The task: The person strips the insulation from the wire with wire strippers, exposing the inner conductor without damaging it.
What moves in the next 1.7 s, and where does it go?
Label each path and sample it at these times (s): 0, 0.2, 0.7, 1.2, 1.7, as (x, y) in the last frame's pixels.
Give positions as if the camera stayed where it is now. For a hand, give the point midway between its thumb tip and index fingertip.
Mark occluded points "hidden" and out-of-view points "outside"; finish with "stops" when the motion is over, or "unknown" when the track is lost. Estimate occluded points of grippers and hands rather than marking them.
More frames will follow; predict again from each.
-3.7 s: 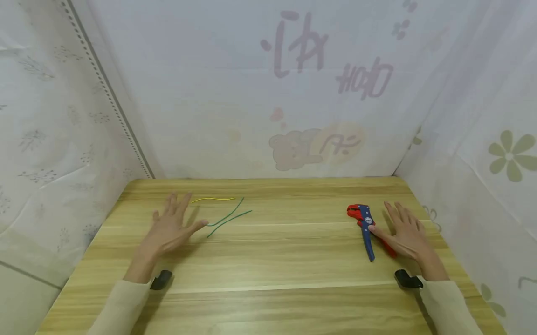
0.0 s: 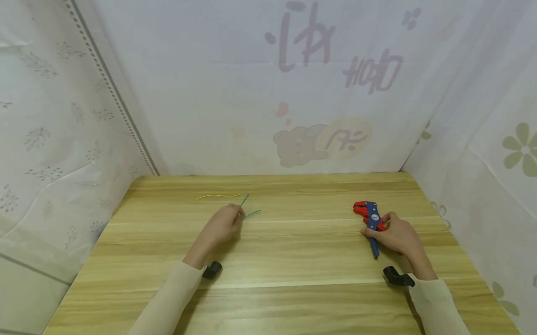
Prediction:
red and blue wire stripper: (374, 221) (373, 220) (375, 219) (370, 218) (361, 215)
right hand: (370, 228) (368, 228) (367, 235) (357, 233) (344, 225)

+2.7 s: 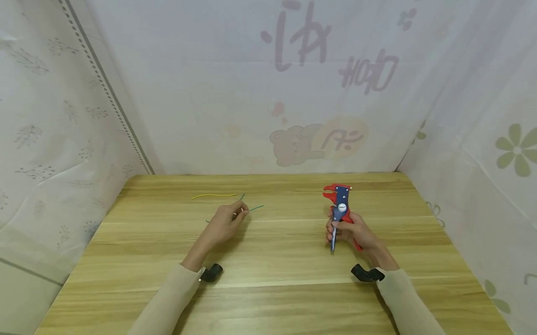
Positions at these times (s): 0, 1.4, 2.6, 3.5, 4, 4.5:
red and blue wire stripper: (341, 211) (320, 215) (312, 222) (309, 225) stops
green wire: (243, 212) (257, 212) (264, 211) (268, 212) stops
left hand: (242, 214) (257, 213) (264, 214) (267, 215) stops
right hand: (326, 221) (305, 226) (298, 234) (296, 239) stops

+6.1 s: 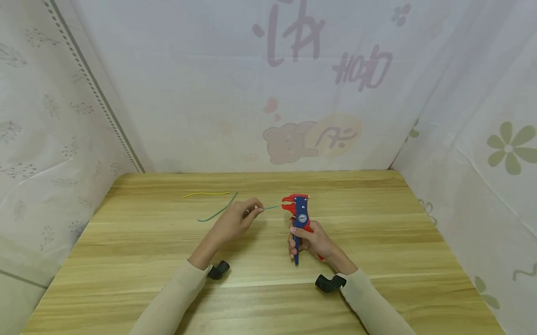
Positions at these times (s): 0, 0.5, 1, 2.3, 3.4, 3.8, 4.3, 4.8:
red and blue wire stripper: (301, 221) (302, 221) (307, 218) (317, 213) stops
green wire: (258, 210) (251, 210) (242, 211) (223, 223) (214, 235) (214, 236) (212, 237) (209, 238)
left hand: (256, 212) (250, 212) (242, 214) (222, 225) (213, 238) (212, 241) (210, 241) (215, 231)
right hand: (284, 233) (286, 232) (291, 228) (302, 222) stops

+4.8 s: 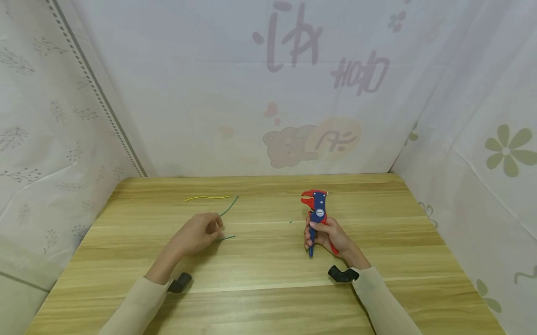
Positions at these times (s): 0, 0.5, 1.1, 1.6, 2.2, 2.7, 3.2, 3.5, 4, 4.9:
left hand: (216, 234) (219, 224) (217, 215) (216, 219) (214, 220) (213, 221) (210, 219) (213, 217) (215, 212) (229, 218)

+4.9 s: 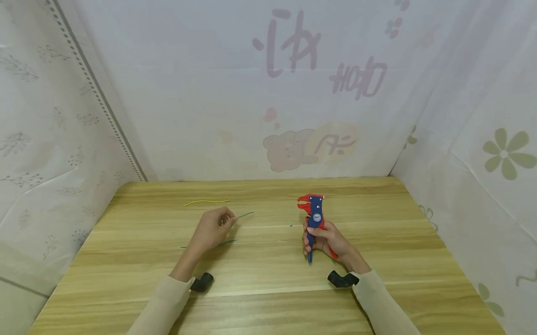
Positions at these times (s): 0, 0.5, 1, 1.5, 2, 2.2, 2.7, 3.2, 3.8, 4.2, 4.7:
red and blue wire stripper: (317, 221) (315, 221) (313, 223) (312, 222) (310, 223) (310, 224) (308, 225) (306, 225) stops
green wire: (232, 219) (238, 221) (244, 221) (249, 223) (252, 221) (253, 220) (256, 218) (257, 216) (260, 215) stops
left hand: (229, 222) (234, 223) (241, 225) (246, 226) (248, 223) (249, 223) (251, 221) (252, 218) stops

